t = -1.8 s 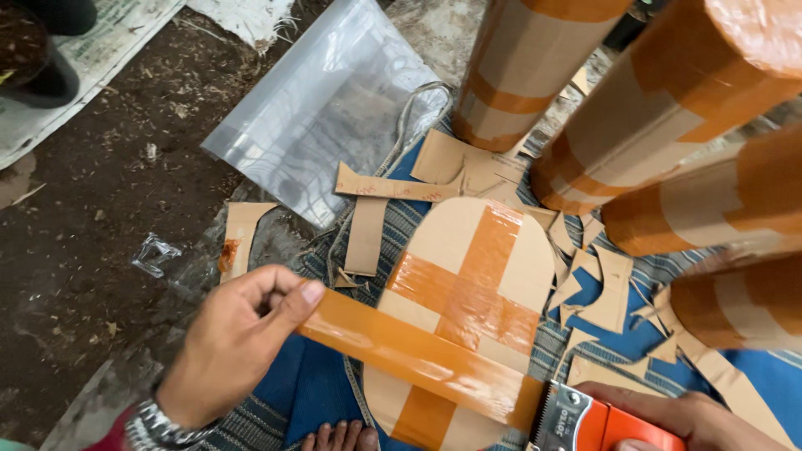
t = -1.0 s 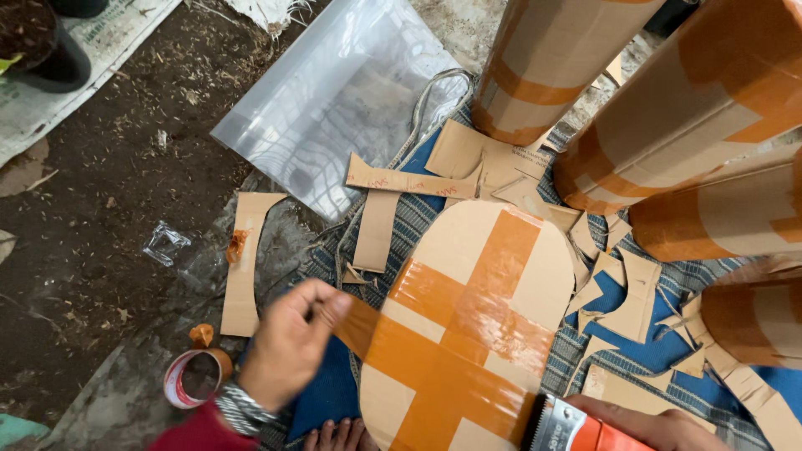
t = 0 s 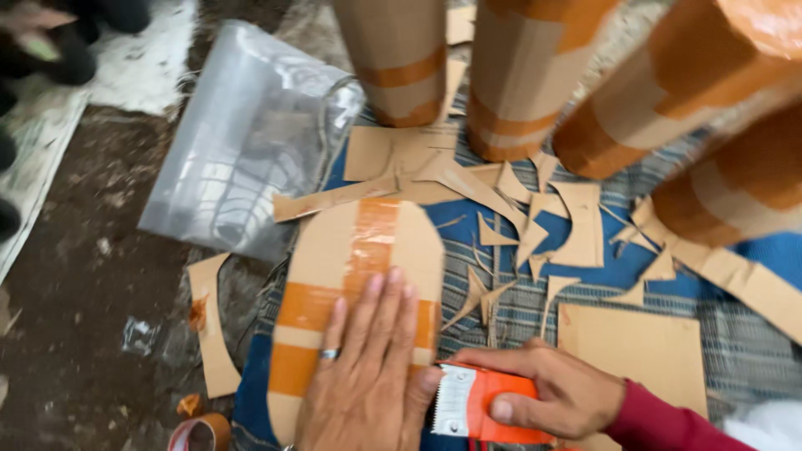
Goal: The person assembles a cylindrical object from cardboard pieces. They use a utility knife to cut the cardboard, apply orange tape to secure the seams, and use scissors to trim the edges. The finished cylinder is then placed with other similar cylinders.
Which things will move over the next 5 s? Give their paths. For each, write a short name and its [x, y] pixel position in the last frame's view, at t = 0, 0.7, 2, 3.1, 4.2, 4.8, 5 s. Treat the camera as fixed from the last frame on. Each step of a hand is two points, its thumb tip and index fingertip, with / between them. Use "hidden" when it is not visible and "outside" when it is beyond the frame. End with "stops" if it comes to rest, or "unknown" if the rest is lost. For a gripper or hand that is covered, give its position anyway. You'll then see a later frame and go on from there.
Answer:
orange tape dispenser with brown tape: [489, 403] [497, 401] [504, 449] outside [536, 440] [473, 444] [472, 448]
left hand: [439, 368]/[404, 286] [454, 385]/[417, 298] outside [222, 437]/outside [272, 389]/[286, 403] outside/[312, 390] [377, 449]/[388, 376]
right hand: [503, 405]/[454, 360] [480, 401]/[464, 364] [511, 450]/[499, 434] outside/[545, 405] outside/[524, 392] outside/[459, 384] outside/[458, 383]

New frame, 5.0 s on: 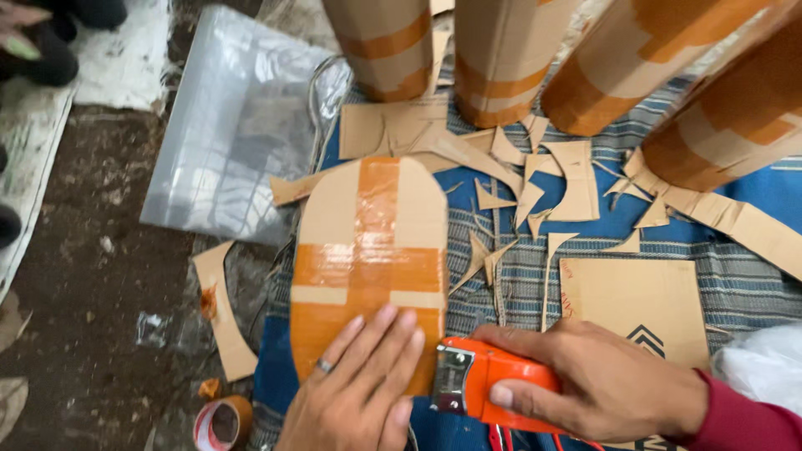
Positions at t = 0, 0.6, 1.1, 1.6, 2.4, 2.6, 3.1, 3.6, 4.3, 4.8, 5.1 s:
orange tape dispenser with brown tape: [491, 382] [522, 351] [549, 322] [533, 389] [533, 426] [516, 435] [552, 445] [555, 408] [552, 403] [537, 405] [513, 402]
left hand: [401, 388]/[406, 321] [470, 374]/[433, 277] [471, 350]/[443, 265] [401, 412]/[417, 402] outside outside [297, 450]/outside [290, 373]/[303, 396] [290, 366]/[303, 379] [320, 341]/[320, 351] [281, 313]/[277, 291]
right hand: [500, 390]/[473, 327] [521, 365]/[499, 310] [491, 356]/[508, 307] [529, 410]/[521, 359] [550, 437]/[522, 419] [544, 439]/[515, 406] [580, 440]/[544, 404] [558, 417]/[537, 364] [562, 412]/[537, 365] [548, 418]/[536, 356] [522, 419]/[501, 359]

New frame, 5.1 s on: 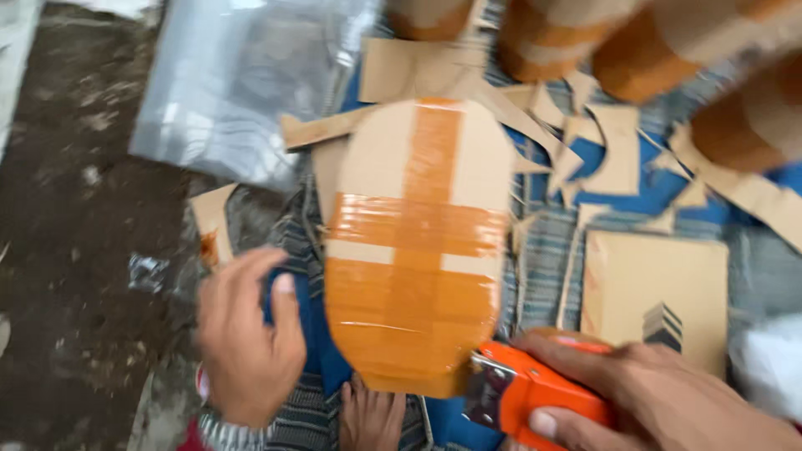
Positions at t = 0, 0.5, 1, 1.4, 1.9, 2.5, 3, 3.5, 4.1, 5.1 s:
orange tape dispenser with brown tape: [533, 395] [569, 371] [582, 326] [573, 322] [582, 295] [615, 284] [576, 304] [537, 311] [584, 278] [563, 267]
left hand: [280, 285]/[276, 260] [494, 381]/[485, 285] [496, 390]/[491, 289] [489, 349]/[486, 317] [368, 399]/[366, 375] [312, 408]/[338, 316] [444, 405]/[458, 329] [377, 325]/[419, 311] [229, 242]/[251, 259] [277, 240]/[292, 259]
right hand: [545, 418]/[519, 345] [563, 440]/[548, 344] [567, 351]/[570, 286] [568, 325]/[574, 294] [572, 291]/[578, 268] [614, 277]/[636, 252] [606, 319]/[568, 256] [581, 317]/[532, 258] [595, 294]/[581, 231] [574, 273]/[566, 231]

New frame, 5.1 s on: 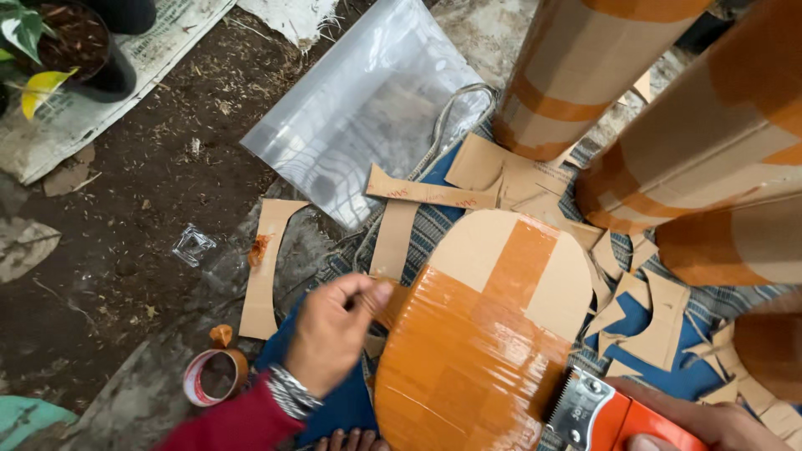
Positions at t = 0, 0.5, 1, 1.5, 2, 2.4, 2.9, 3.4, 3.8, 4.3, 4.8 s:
orange tape dispenser with brown tape: [614, 418] [619, 413] [607, 421] [599, 417] [723, 428] outside [625, 437] [600, 347] [628, 357] [623, 354] [629, 358]
left hand: [390, 285]/[386, 305] [379, 302]/[379, 289] [537, 391]/[551, 321] [560, 388]/[558, 303] [576, 393]/[576, 310] [586, 431]/[592, 388] [497, 362]/[530, 371] [462, 245]/[443, 261] [394, 209]/[378, 225] [398, 209]/[385, 225] [407, 257]/[399, 248]
right hand: [628, 430]/[623, 383] [620, 422]/[594, 378] [623, 428]/[586, 379] [615, 429]/[566, 374] [599, 412]/[617, 418] outside/[661, 393] outside/[598, 369] [613, 361]/[621, 295] [645, 367]/[629, 326] [638, 355]/[629, 332] [627, 360]/[590, 324]

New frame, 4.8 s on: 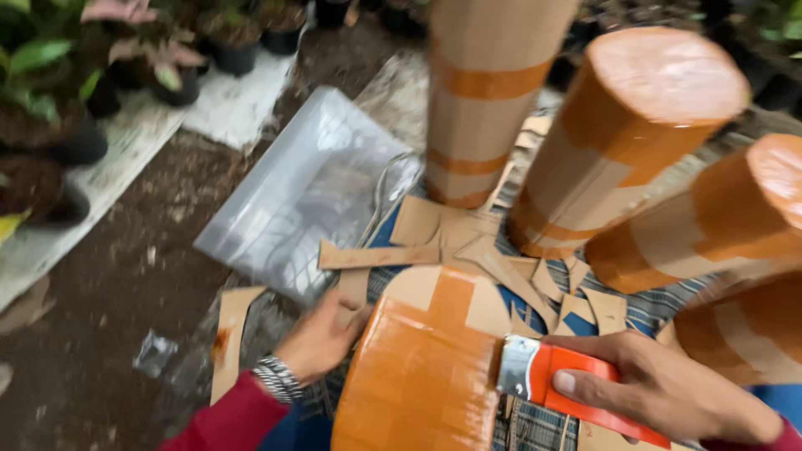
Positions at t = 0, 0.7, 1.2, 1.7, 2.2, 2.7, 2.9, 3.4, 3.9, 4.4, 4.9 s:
orange tape dispenser with brown tape: [564, 378] [574, 366] [565, 383] [613, 344] [566, 396] [559, 328] [557, 324] [550, 309] [558, 305] [571, 326] [552, 361]
left hand: [362, 318]/[355, 310] [495, 380]/[504, 307] [511, 387]/[528, 320] [513, 361]/[519, 319] [499, 349]/[504, 354] [345, 226]/[336, 242] [353, 233]/[341, 248] [363, 240]/[353, 256] [368, 240]/[362, 209] [497, 341]/[495, 269] [495, 342]/[509, 279]
right hand: [559, 383]/[530, 352] [572, 362]/[529, 330] [555, 377]/[540, 362] [615, 366]/[637, 365] [583, 419]/[547, 329] [556, 335]/[542, 291] [551, 323]/[527, 300] [551, 308]/[526, 290] [551, 303]/[564, 316] [570, 319]/[543, 306] [551, 352]/[525, 351]

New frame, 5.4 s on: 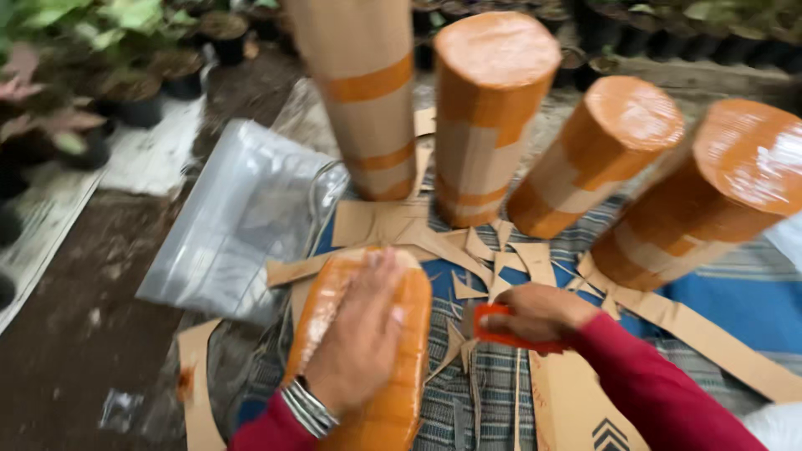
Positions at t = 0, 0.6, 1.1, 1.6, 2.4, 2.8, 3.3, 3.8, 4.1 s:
orange tape dispenser with brown tape: [501, 324] [457, 326] [540, 375] [542, 309] [447, 351] [408, 317] [505, 320] [498, 320] [497, 319]
taped cardboard cylinder with oval top: [361, 351] [377, 368] [447, 393] [388, 401] [387, 394] stops
left hand: [398, 312]/[399, 258] [297, 325]/[330, 297] [325, 409]/[339, 361] [306, 378]/[301, 336] [358, 357]/[381, 347] [327, 294]/[342, 306] [278, 293]/[279, 310] [284, 295]/[291, 311] [290, 300]/[293, 317]
right hand: [488, 321]/[503, 330] [441, 325]/[447, 310] [541, 357]/[512, 348] [547, 305]/[543, 269] [467, 377]/[437, 302] [408, 326]/[397, 263] [504, 317]/[496, 291] [495, 317]/[488, 299] [489, 316]/[484, 300]

